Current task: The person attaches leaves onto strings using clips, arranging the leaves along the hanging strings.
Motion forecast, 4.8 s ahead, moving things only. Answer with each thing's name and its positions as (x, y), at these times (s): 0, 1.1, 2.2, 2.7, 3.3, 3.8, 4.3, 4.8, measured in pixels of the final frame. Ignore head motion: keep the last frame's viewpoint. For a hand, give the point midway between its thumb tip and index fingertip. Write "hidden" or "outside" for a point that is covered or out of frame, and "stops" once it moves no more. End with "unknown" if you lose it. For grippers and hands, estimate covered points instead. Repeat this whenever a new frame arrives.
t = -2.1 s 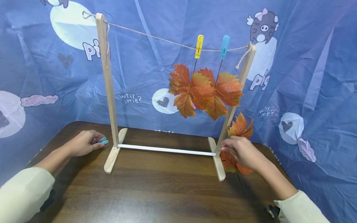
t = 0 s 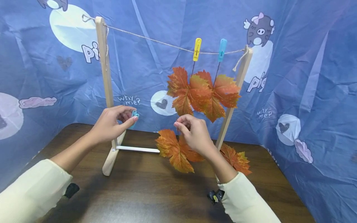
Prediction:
blue clothespin: (135, 117) (159, 64) (171, 33) (172, 40) (171, 44) (172, 46) stops
orange artificial leaf: (178, 150) (169, 122) (171, 104) (172, 103) (170, 100) (170, 97) (171, 96) (169, 92)
left hand: (137, 115) (159, 64) (173, 29) (174, 37) (173, 40) (172, 42) (173, 44) (173, 39)
right hand: (174, 123) (168, 96) (170, 77) (170, 77) (169, 73) (168, 67) stops

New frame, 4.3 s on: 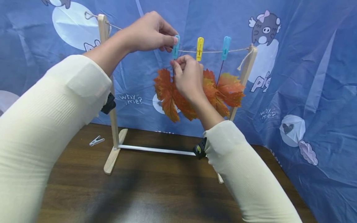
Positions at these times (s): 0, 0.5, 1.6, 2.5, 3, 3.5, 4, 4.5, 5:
left hand: (176, 43) (176, 38) (141, 62) (105, 110) (100, 132) (102, 140) (104, 138) (104, 137) (105, 135)
right hand: (171, 65) (172, 67) (210, 82) (243, 127) (241, 157) (239, 173) (231, 178) stops

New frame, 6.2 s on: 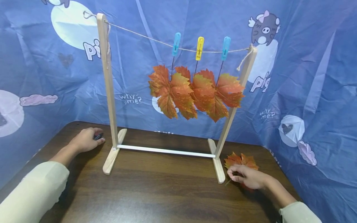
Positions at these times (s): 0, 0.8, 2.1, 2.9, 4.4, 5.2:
gray clothespin: (98, 137) (98, 135) (103, 134) (103, 123) (125, 84) (141, 40)
orange artificial leaf: (242, 165) (236, 181) (194, 172) (175, 157) (158, 127) (156, 111)
left hand: (106, 133) (106, 134) (108, 133) (108, 120) (128, 82) (142, 40)
right hand: (227, 175) (213, 167) (185, 147) (173, 136) (156, 104) (152, 85)

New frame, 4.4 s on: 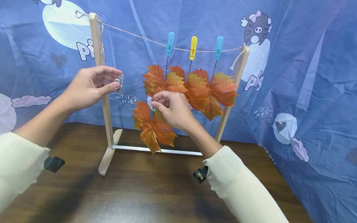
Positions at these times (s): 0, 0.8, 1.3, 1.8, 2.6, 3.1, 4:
gray clothespin: (119, 84) (134, 40) (137, 24) (139, 23) (142, 37) (142, 39) (141, 42)
orange artificial leaf: (153, 126) (151, 111) (148, 106) (145, 101) (146, 100) (144, 96) (142, 95)
left hand: (122, 82) (136, 39) (138, 22) (140, 20) (144, 32) (145, 34) (144, 37)
right hand: (151, 103) (146, 85) (142, 79) (140, 73) (142, 73) (141, 68) (140, 64)

